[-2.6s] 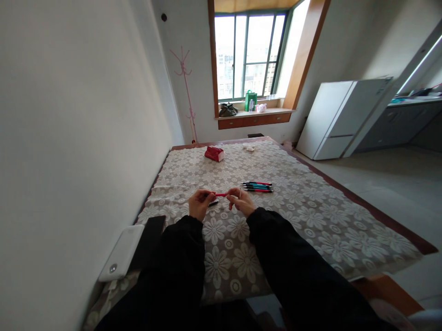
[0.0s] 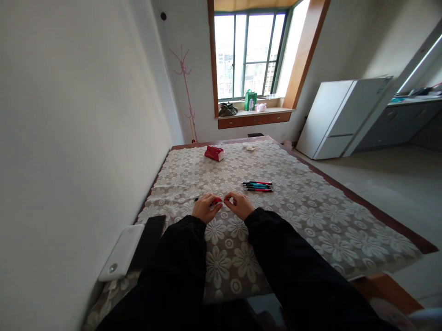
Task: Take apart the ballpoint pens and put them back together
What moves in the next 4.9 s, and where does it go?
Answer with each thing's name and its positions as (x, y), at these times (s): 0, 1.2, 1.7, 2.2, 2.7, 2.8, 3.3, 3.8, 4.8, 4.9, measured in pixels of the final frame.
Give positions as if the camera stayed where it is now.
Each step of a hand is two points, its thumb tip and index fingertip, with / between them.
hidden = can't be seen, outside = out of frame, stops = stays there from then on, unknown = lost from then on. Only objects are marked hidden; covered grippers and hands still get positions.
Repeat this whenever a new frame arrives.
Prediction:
right hand: (225, 201)/(225, 202) (227, 201)/(221, 200) (227, 202)/(220, 200) (228, 202)/(219, 199) (228, 203)/(220, 198) (227, 203)/(221, 198) (228, 195)/(226, 196) (237, 187)/(236, 188) stops

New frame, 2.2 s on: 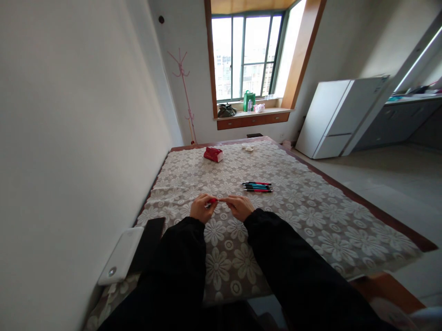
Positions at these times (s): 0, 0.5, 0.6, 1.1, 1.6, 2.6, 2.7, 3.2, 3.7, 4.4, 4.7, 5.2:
red pen barrel: (213, 200) (214, 201) (214, 201) (214, 198) (217, 201) (216, 201) (216, 201) (218, 202) (217, 201) (215, 198) (203, 192) (202, 193)
left hand: (217, 202)/(218, 201) (218, 203)/(219, 202) (219, 204)/(220, 202) (218, 203)/(218, 198) (220, 205)/(222, 203) (219, 204)/(220, 201) (220, 204)/(221, 201) (220, 205)/(222, 201) (219, 204)/(221, 201) (215, 201)/(217, 197) (203, 193)/(204, 190) (201, 192)/(204, 190)
right hand: (227, 203)/(218, 200) (228, 204)/(220, 199) (227, 204)/(220, 199) (227, 196)/(225, 197) (236, 188)/(235, 188) (233, 190)/(231, 189) (234, 189)/(232, 189) (225, 197)/(224, 198) (225, 198)/(223, 197) (221, 203)/(220, 202) (220, 214)/(213, 204) (220, 215)/(216, 213)

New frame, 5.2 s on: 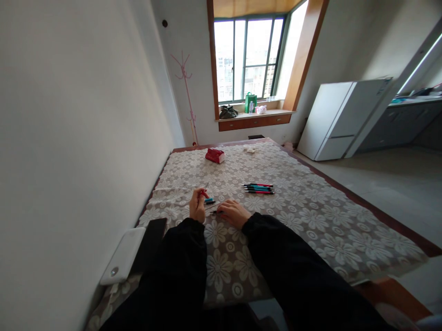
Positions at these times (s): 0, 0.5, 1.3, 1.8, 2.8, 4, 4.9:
red pen barrel: (204, 194) (212, 198) (214, 199) (217, 204) (216, 204) (217, 205) (200, 197)
black pen grip section: (215, 211) (233, 192) (228, 195) (225, 203) (223, 203) (222, 205) (205, 192)
left hand: (203, 193)/(206, 191) (214, 200)/(216, 199) (217, 203)/(219, 200) (220, 206)/(221, 203) (222, 206)/(221, 202) (223, 208)/(222, 205) (197, 202)/(202, 200)
right hand: (221, 217)/(217, 214) (234, 191)/(235, 188) (229, 197)/(230, 193) (224, 201)/(228, 208) (225, 202)/(227, 207) (224, 202)/(234, 212) (219, 216)/(215, 217)

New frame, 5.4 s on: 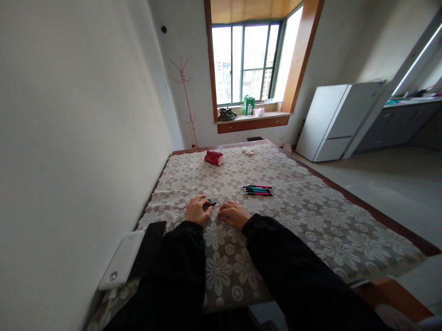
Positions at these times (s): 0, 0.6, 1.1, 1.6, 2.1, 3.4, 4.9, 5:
red pen barrel: (204, 205) (205, 205) (205, 206) (195, 208) (196, 208) (196, 208) (200, 200) (201, 200)
black pen grip section: (211, 204) (212, 204) (200, 208) (188, 212) (188, 212) (189, 211) (207, 196) (207, 195)
thin pen refill: (215, 209) (218, 207) (219, 207) (223, 206) stops
left hand: (210, 207)/(211, 204) (210, 205)/(211, 203) (212, 208)/(213, 206) (215, 207)/(216, 207) (216, 207)/(217, 207) (219, 206)/(220, 205) (204, 200)/(205, 197) (205, 199)/(206, 195)
right hand: (220, 219)/(217, 217) (224, 213)/(221, 210) (227, 211)/(225, 210) (230, 205)/(228, 204) (228, 206)/(228, 205) (224, 203)/(223, 203) stops

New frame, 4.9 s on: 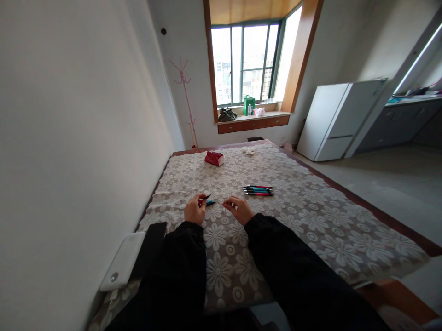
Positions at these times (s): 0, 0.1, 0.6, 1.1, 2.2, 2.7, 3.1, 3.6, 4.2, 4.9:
red pen barrel: (201, 200) (202, 200) (210, 204) (216, 208) (216, 208) (213, 202) (212, 209) stops
black pen grip section: (207, 197) (207, 195) (216, 199) (215, 197) (213, 196) (215, 192) (220, 206) stops
left hand: (205, 201)/(206, 197) (205, 199)/(207, 195) (214, 204)/(216, 196) (216, 203)/(215, 193) (215, 203)/(217, 198) (215, 202)/(216, 196) (215, 209)/(216, 204) (202, 207)/(207, 204) (202, 206)/(205, 203) (199, 200)/(203, 197)

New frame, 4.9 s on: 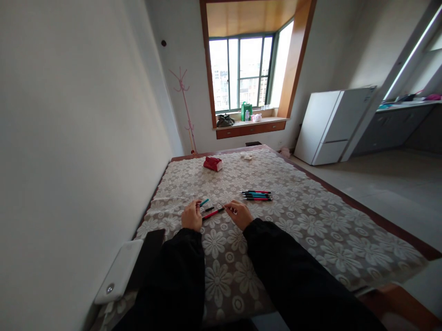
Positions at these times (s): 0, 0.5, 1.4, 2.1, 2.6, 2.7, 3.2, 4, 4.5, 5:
thin pen refill: (225, 205) (228, 201) (227, 199) (234, 200) (235, 198) (236, 198) (252, 187) (264, 188) (255, 192) (243, 198)
blue pen barrel: (204, 203) (205, 208) (205, 208) (217, 210) (194, 200) (193, 198) (195, 199) (201, 207) (208, 217) (211, 214)
left hand: (198, 206)/(202, 203) (199, 211)/(204, 206) (201, 211)/(203, 209) (212, 213)/(219, 210) (190, 204)/(195, 201) (190, 203)/(194, 201) (194, 202)/(197, 200) (201, 209)/(203, 204) (209, 215)/(211, 214) (212, 213)/(213, 211)
right hand: (227, 209)/(223, 208) (229, 205)/(226, 204) (229, 205)/(229, 203) (232, 200)/(233, 199) (231, 200)/(233, 199) (233, 199)/(235, 198) (251, 189)/(250, 186) (262, 189)/(262, 186) (254, 193)/(253, 191) (242, 201)/(244, 200)

